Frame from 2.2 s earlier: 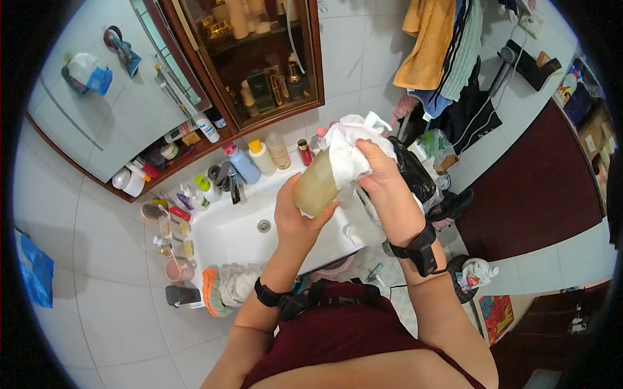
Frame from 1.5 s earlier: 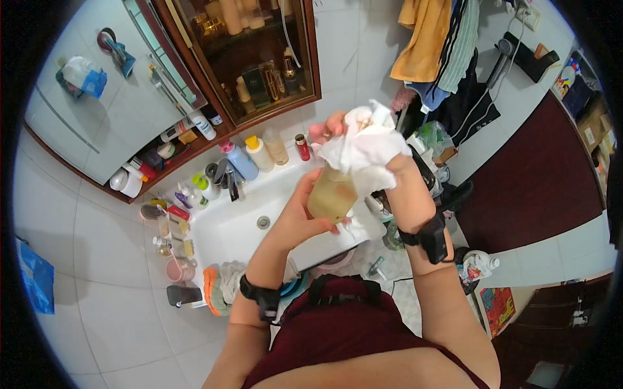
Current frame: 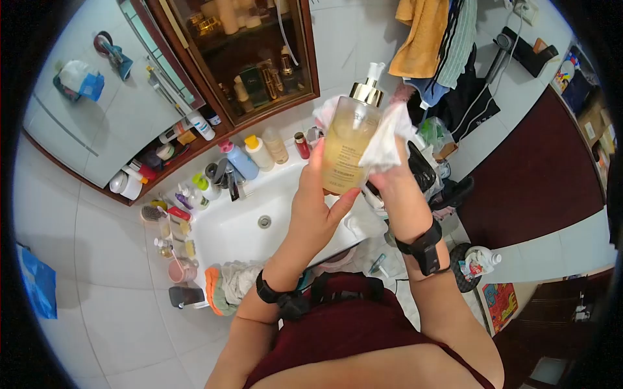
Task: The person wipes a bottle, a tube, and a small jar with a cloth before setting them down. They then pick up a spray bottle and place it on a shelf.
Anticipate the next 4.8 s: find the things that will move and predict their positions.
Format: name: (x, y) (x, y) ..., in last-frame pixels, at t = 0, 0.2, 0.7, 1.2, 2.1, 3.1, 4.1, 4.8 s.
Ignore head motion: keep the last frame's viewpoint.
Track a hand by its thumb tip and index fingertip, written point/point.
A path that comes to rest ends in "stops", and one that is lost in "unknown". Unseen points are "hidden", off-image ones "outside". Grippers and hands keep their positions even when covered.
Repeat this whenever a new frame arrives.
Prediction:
clear pump bottle of yellow liquid: (349, 139) (347, 138) (332, 126) (345, 125) (313, 130) (305, 147) (321, 139) (307, 142)
white wiping cloth: (386, 136) (368, 117) (355, 167) (369, 167) (389, 181) (390, 191) (337, 173) (324, 184)
left hand: (355, 190)/(318, 142) (360, 187)/(321, 138) (331, 168)/(305, 127) (322, 174)/(316, 119) (307, 92)/(320, 93) (299, 107)/(307, 108) (344, 131)/(322, 108) (294, 114)/(299, 111)
right hand: (374, 108)/(342, 108) (350, 110)/(342, 101) (323, 178)/(319, 146) (335, 177)/(332, 146) (375, 183)/(372, 143) (382, 165)/(384, 166) (323, 173)/(356, 116) (317, 179)/(327, 153)

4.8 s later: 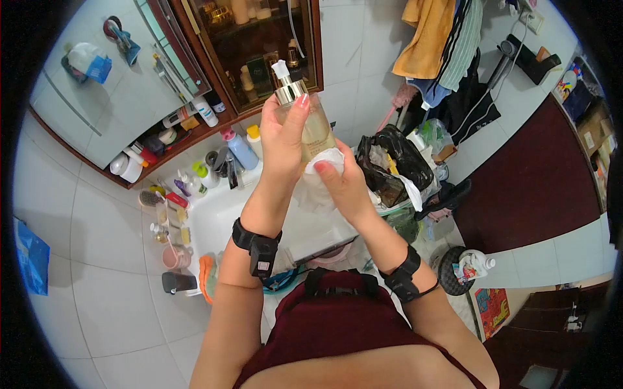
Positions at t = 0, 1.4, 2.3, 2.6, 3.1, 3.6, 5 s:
clear pump bottle of yellow liquid: (310, 126) (304, 166) (280, 175) (284, 171) (286, 160) (289, 154) (305, 150)
white wiping cloth: (323, 169) (319, 177) (355, 177) (363, 151) (362, 148) (357, 150) (325, 131)
left hand: (299, 98)/(303, 97) (306, 166)/(291, 130) (240, 146)/(266, 132) (244, 142)/(267, 130) (244, 128)/(272, 120) (254, 121)/(278, 114) (297, 142)/(252, 107)
right hand: (317, 163)/(328, 140) (319, 152)/(338, 115) (366, 150)/(336, 154) (420, 161)/(374, 116) (355, 160)/(348, 138) (365, 144)/(353, 124) (329, 119)/(301, 122)

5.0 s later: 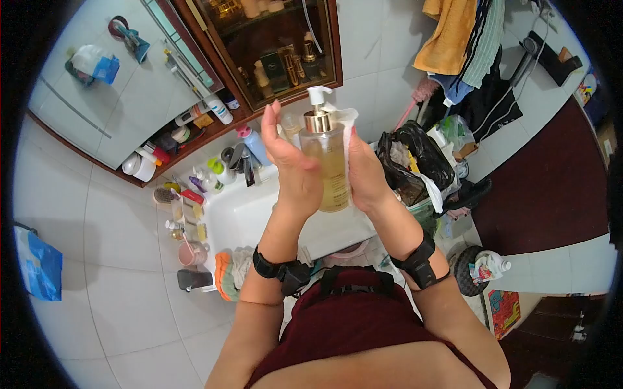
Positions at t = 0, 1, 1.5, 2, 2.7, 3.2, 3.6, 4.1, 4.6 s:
clear pump bottle of yellow liquid: (326, 159) (346, 170) (353, 171) (370, 177) (348, 149) (338, 185) (317, 164) (294, 163) (300, 187)
white wiping cloth: (348, 136) (369, 168) (371, 161) (381, 164) (357, 165) (361, 170) (341, 188) (332, 220) (327, 187)
left hand: (318, 153)/(267, 111) (346, 208)/(348, 177) (359, 199)/(337, 168) (358, 202)/(361, 177) (355, 200)/(324, 161) (338, 149)/(340, 134) (301, 124)/(301, 124) (281, 129)/(276, 131) (282, 156)/(277, 150)
right hand: (352, 124)/(321, 125) (373, 126)/(328, 103) (349, 129)/(345, 104) (370, 124)/(353, 99) (327, 166)/(343, 140) (334, 198)/(322, 169) (317, 191)/(337, 156) (327, 219)/(322, 150) (327, 187)/(295, 190)

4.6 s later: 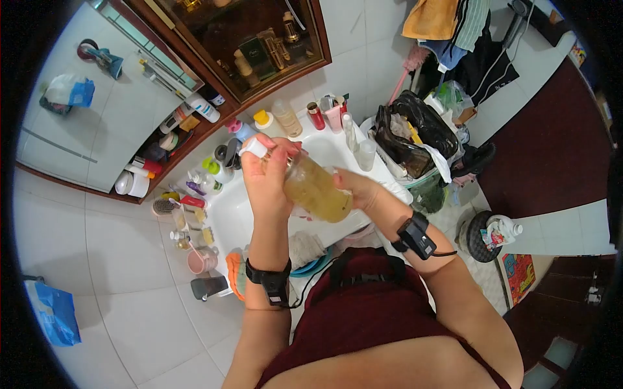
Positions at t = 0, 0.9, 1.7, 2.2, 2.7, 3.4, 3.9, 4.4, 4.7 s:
clear pump bottle of yellow liquid: (308, 185) (305, 146) (292, 119) (296, 108) (306, 101) (306, 109) stops
white wiping cloth: (333, 174) (328, 183) (318, 138) (313, 114) (320, 149) (329, 161) (367, 144) (407, 131) (425, 170)
red bottle with gold cap: (315, 116) (315, 116) hidden hidden (310, 146) (319, 157) (333, 155) (371, 162) (389, 177)
left hand: (279, 149)/(273, 142) (311, 132)/(304, 128) (289, 104)/(287, 103) (294, 98)/(293, 94) (304, 94)/(300, 89) (304, 101)/(298, 95) (324, 167)/(332, 151) (363, 186)/(369, 174) (394, 200)/(388, 175)
right hand: (333, 175)/(298, 181) (332, 162)/(328, 171) (311, 106)/(310, 107) (319, 113)/(316, 112) (325, 150)/(317, 144) (333, 164)/(325, 154) (353, 152)/(350, 133) (451, 110)/(401, 92) (404, 134)/(388, 138)

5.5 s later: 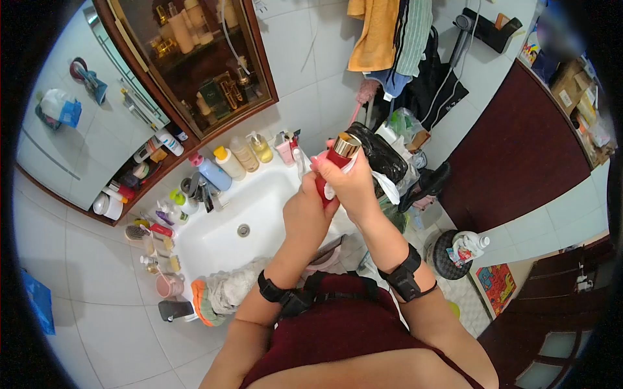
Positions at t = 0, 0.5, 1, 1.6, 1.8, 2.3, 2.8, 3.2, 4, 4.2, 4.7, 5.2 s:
white wiping cloth: (338, 181) (361, 174) (327, 162) (320, 193) (317, 187) (314, 189) (305, 195) (299, 211) (292, 232) (293, 231) (287, 232) (293, 235)
red bottle with gold cap: (335, 167) (347, 167) (330, 142) (299, 166) (294, 164) (275, 166) (278, 192) (268, 203) (261, 146) (267, 144) (271, 143) hidden
left hand: (338, 198)/(319, 176) (328, 184)/(357, 195) (326, 189)/(312, 165) (298, 135)/(305, 139) (288, 131)/(293, 134) (251, 133)/(263, 141) (256, 165)/(269, 171) (272, 189)/(262, 171) (267, 146)/(260, 139) (275, 146)/(270, 139) (274, 149)/(269, 136) (278, 152)/(276, 148)
right hand: (321, 158)/(328, 144) (351, 137)/(339, 131) (302, 158)/(320, 148) (304, 166)/(294, 177) (289, 195)/(304, 189) (354, 164)/(310, 156) (316, 180)/(298, 196) (276, 186)/(265, 184) (283, 230)/(283, 229) (285, 229)/(285, 227) (282, 231)/(281, 229) (286, 229)/(285, 230)

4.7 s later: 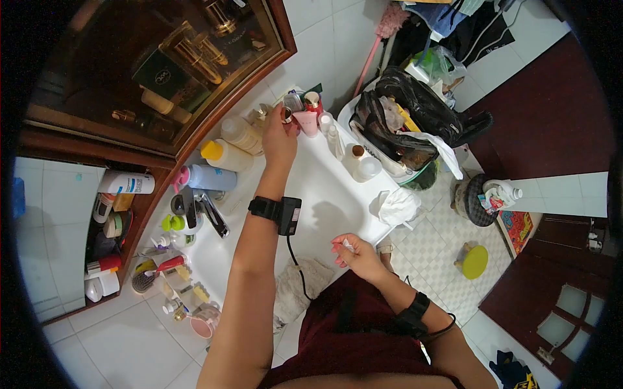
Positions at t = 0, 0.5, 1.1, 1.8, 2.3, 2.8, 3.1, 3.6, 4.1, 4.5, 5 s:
white wiping cloth: (346, 247) (356, 252) (411, 242) (524, 251) (517, 258) (528, 268) (490, 230) (526, 222) (515, 283) (523, 276) (532, 235)
red bottle with gold cap: (287, 117) hidden hidden hidden hidden hidden hidden hidden hidden (387, 253) (387, 253)
pink tube with white cap: (308, 123) (309, 132) (362, 203) (479, 251) (479, 257) (469, 263) (469, 264) (463, 272) (461, 263) (487, 238) (511, 208)
left hand: (294, 126)/(282, 106) (303, 132)/(300, 125) (317, 180)/(316, 179) (527, 273)/(503, 262) (523, 280)/(503, 273) (508, 284)/(489, 277) (508, 282)/(491, 273) (500, 289)/(481, 282) (494, 285)/(475, 271) (529, 263)/(519, 256) (513, 290)/(496, 274)
right hand: (338, 249)/(334, 243) (346, 248)/(343, 245) (418, 259)/(398, 245) (554, 237)/(545, 225) (534, 258)/(533, 238) (550, 245)/(537, 249) (497, 223)/(498, 218) (536, 207)/(526, 214) (525, 286)/(515, 295) (497, 302)/(529, 264) (580, 208)/(550, 206)

